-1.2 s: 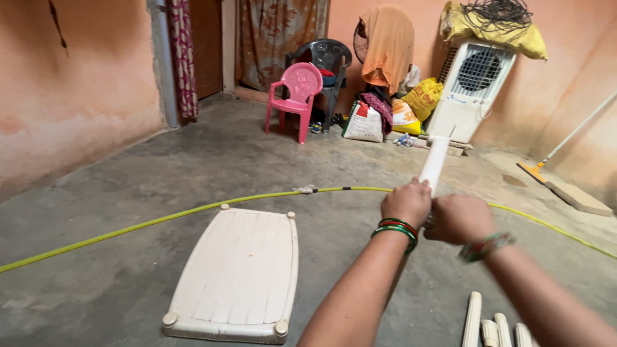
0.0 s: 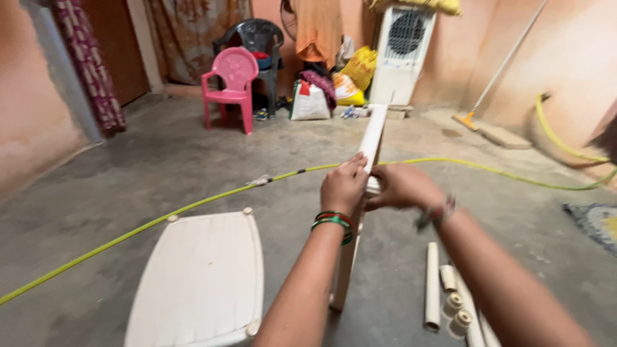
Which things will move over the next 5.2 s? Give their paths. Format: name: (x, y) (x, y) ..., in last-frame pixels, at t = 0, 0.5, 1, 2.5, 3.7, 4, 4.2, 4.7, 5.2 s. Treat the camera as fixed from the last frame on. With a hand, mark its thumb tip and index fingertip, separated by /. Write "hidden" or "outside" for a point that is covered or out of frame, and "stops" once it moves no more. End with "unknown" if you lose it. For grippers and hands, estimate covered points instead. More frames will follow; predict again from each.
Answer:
white plastic table panel: (362, 188) (349, 179) (366, 176) (370, 175) (379, 172) (398, 171) (390, 168) (387, 162) (392, 159)
short ribbed cream plastic leg piece: (373, 185) (379, 187) (381, 191) (386, 198) (390, 201) (392, 197) (391, 195) (389, 191) (391, 189)
left hand: (362, 167)/(367, 158) (358, 169)/(361, 159) (361, 170)/(367, 161) (365, 177)/(370, 169) (376, 181)/(378, 172) (379, 177)/(383, 171) (380, 170)/(383, 163) (380, 164)/(383, 158) (382, 163)/(384, 159)
right hand: (371, 208)/(372, 181) (392, 167)/(384, 180) (392, 188)/(388, 182) (388, 220)/(388, 218) (391, 225)/(394, 218) (392, 216)/(407, 205) (395, 199)/(400, 191) (400, 196)/(403, 186) (397, 199)/(407, 190)

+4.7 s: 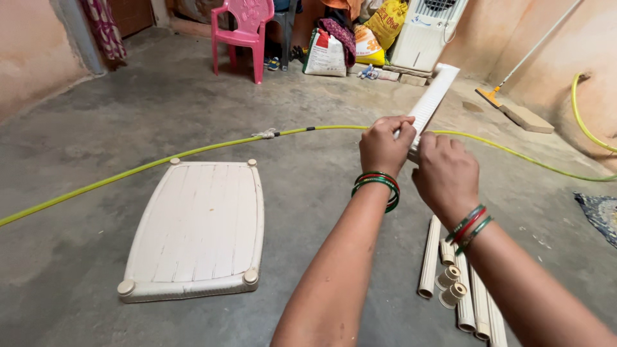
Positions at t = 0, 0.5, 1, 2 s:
right hand: (425, 159)/(431, 148) (421, 162)/(433, 153) (416, 167)/(428, 156) (424, 173)/(432, 153)

